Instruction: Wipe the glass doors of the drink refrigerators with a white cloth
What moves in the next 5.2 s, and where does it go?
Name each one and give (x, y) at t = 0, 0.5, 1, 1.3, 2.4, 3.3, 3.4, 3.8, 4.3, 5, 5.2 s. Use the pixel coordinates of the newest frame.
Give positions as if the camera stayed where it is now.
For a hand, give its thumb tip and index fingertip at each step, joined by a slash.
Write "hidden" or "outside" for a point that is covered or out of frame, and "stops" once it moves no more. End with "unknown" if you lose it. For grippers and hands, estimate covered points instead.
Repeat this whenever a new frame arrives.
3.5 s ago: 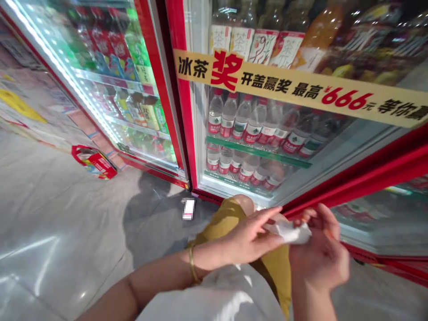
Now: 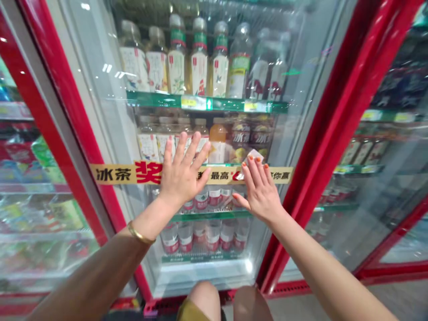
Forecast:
white cloth: (253, 160) (285, 147) (296, 133) (274, 151) (180, 138) (179, 106) (160, 87) (163, 92) (223, 94) (274, 165) (251, 164)
left hand: (208, 170)/(210, 143) (207, 160)/(212, 132) (217, 149)/(220, 114) (191, 160)/(190, 130) (161, 165)/(139, 135) (159, 182)/(123, 139) (160, 183)/(118, 140) (161, 182)/(110, 140) (165, 172)/(149, 143) (203, 157)/(200, 128) (201, 159)/(199, 130)
right hand: (233, 186)/(247, 157) (247, 168)/(275, 142) (246, 160)/(282, 132) (238, 174)/(260, 143) (172, 173)/(165, 129) (164, 148)/(149, 116) (150, 138)/(135, 105) (149, 139)/(133, 102) (192, 135)/(189, 96) (245, 179)/(263, 158) (229, 187)/(248, 164)

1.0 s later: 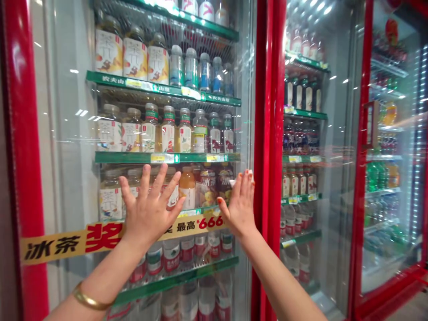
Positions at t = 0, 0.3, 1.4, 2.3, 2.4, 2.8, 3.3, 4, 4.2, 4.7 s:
white cloth: (243, 180) (230, 196) (145, 194) (147, 166) (131, 153) (133, 157) (183, 158) (233, 208) (215, 209) (211, 234)
left hand: (183, 198)/(180, 173) (156, 214)/(153, 189) (122, 223)/(101, 196) (115, 247)/(81, 203) (116, 247)/(75, 205) (117, 246)/(65, 206) (126, 231)/(110, 203) (169, 208)/(164, 184) (167, 210)/(163, 186) (173, 223)/(175, 201)
right hand: (211, 205)/(233, 181) (204, 221)/(218, 191) (133, 231)/(130, 188) (127, 205)/(116, 176) (113, 197)/(103, 169) (112, 198)/(102, 167) (158, 189)/(155, 161) (212, 224)/(223, 203) (197, 236)/(211, 209) (190, 261)/(207, 229)

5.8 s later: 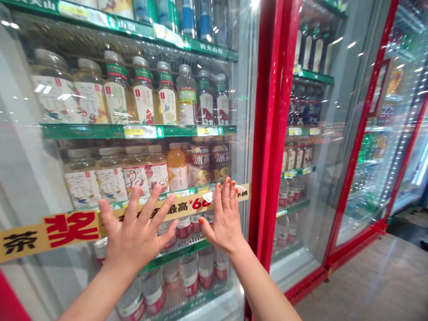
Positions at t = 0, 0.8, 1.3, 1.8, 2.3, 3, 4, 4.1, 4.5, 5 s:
white cloth: (218, 195) (202, 202) (216, 190) (208, 171) (153, 170) (131, 170) (165, 172) (146, 210) (168, 200) (206, 204)
left hand: (175, 219)/(176, 197) (174, 225)/(169, 197) (147, 217)/(137, 194) (114, 227)/(98, 204) (108, 228)/(76, 205) (84, 273)/(33, 226) (83, 257)/(39, 223) (77, 255)/(34, 225) (136, 211)/(118, 184) (140, 210)/(123, 185)
right hand: (206, 209)/(224, 182) (196, 211)/(202, 186) (189, 211)/(200, 180) (173, 202)/(182, 169) (132, 210)/(130, 170) (103, 205)/(74, 174) (141, 206)/(140, 172) (141, 226)/(130, 197) (167, 212)/(165, 184) (191, 220)/(198, 195)

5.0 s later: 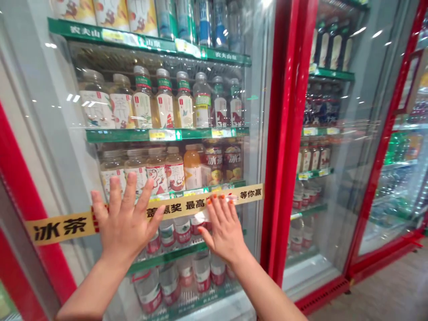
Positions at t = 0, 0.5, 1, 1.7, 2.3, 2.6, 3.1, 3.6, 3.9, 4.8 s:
white cloth: (222, 203) (246, 221) (247, 204) (223, 212) (246, 158) (238, 174) (235, 148) (199, 135) (173, 159) (124, 153)
left hand: (164, 205)/(153, 181) (164, 207)/(153, 183) (164, 207)/(154, 182) (164, 206)/(155, 182) (163, 204)/(154, 182) (163, 204)/(154, 182) (164, 205)/(154, 182) (133, 207)/(115, 184) (132, 209)/(106, 186) (123, 237)/(57, 208)
right hand: (207, 217)/(215, 194) (223, 226)/(236, 207) (225, 217)/(241, 198) (213, 216)/(219, 196) (223, 173)/(238, 149) (217, 185)/(223, 159) (211, 164)/(220, 135) (177, 167)/(179, 130) (150, 191)/(139, 160) (104, 188)/(85, 160)

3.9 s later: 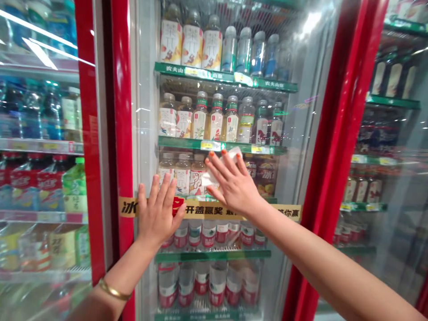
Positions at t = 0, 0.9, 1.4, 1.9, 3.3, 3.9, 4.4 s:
white cloth: (223, 167) (186, 157) (251, 156) (256, 183) (254, 187) (287, 194) (278, 192)
left hand: (183, 203)/(174, 180) (180, 224)/(149, 191) (188, 208)/(187, 188) (218, 201)/(223, 180) stops
right hand: (201, 191)/(197, 164) (170, 182)/(161, 158) (228, 173)/(243, 145) (237, 197)/(250, 172) (242, 194)/(250, 171) (267, 193)/(289, 175) (259, 195)/(280, 177)

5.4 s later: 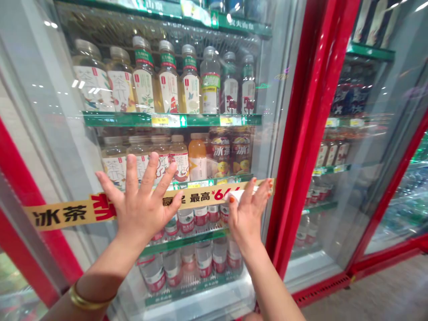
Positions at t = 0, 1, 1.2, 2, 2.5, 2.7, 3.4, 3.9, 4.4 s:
white cloth: (249, 194) (215, 175) (247, 168) (190, 163) (181, 135) (124, 166) (233, 145) (261, 178) (234, 193)
left hand: (177, 193)/(175, 167) (178, 191)/(176, 167) (180, 190)/(177, 165) (141, 197)/(110, 171) (134, 209)/(67, 182) (130, 216)/(55, 187) (142, 211)/(102, 180) (168, 202)/(160, 178) (195, 196)/(191, 169)
right hand: (227, 203)/(248, 186) (208, 185)/(214, 157) (227, 173)/(240, 147) (168, 179)/(163, 145) (158, 158)/(149, 118) (124, 182)/(99, 145) (212, 148)/(233, 115) (243, 183)/(267, 165) (223, 197)/(246, 179)

